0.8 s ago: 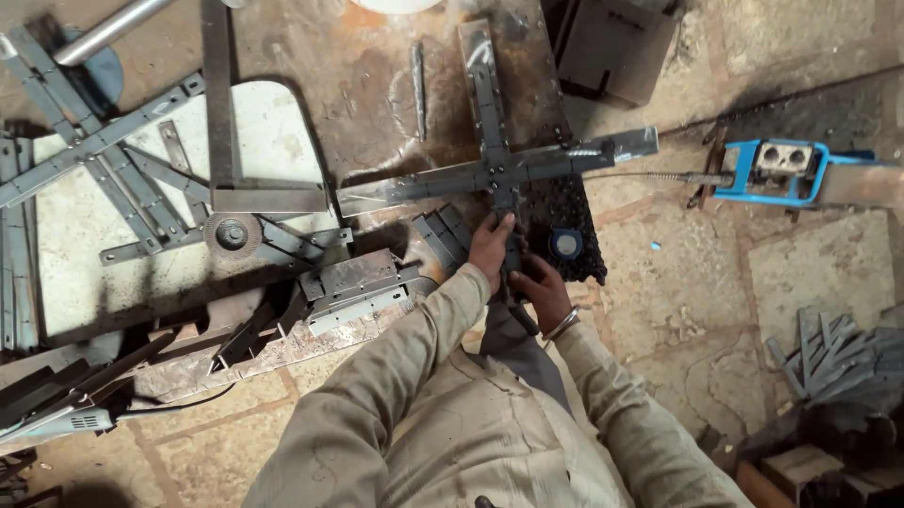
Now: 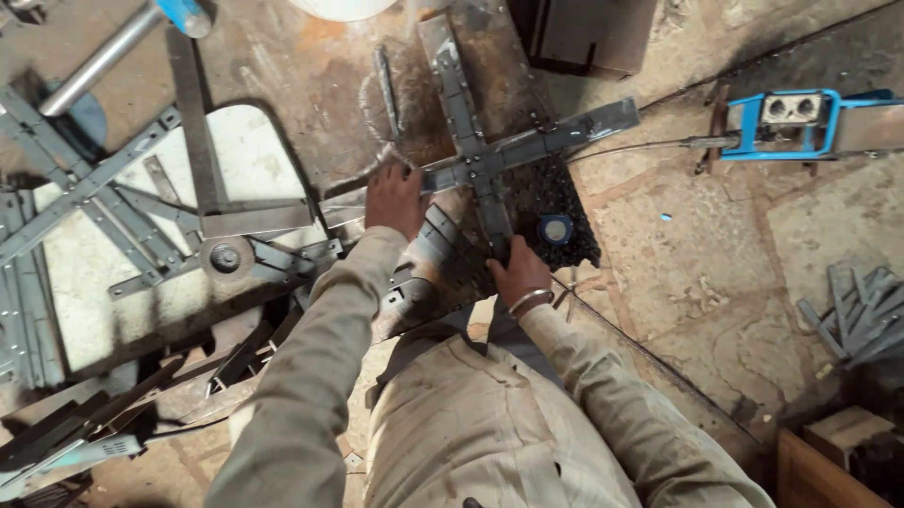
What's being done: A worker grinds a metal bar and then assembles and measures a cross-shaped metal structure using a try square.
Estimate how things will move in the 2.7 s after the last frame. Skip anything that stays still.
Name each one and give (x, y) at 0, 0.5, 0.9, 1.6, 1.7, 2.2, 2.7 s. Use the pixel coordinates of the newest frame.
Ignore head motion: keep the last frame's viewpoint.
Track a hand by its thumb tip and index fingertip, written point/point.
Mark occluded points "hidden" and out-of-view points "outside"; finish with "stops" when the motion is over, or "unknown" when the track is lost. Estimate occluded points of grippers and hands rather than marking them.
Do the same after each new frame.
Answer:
left hand: (430, 194)/(419, 171) (430, 192)/(420, 176) (428, 191)/(418, 173) (428, 192)/(421, 176) (428, 192)/(421, 175) (420, 193)/(415, 184) (445, 158)/(416, 153)
right hand: (486, 261)/(508, 244) (491, 260)/(511, 234) (496, 271)/(522, 265) (497, 271)/(529, 262) (496, 271)/(526, 263) (497, 263)/(517, 259) (483, 267)/(498, 229)

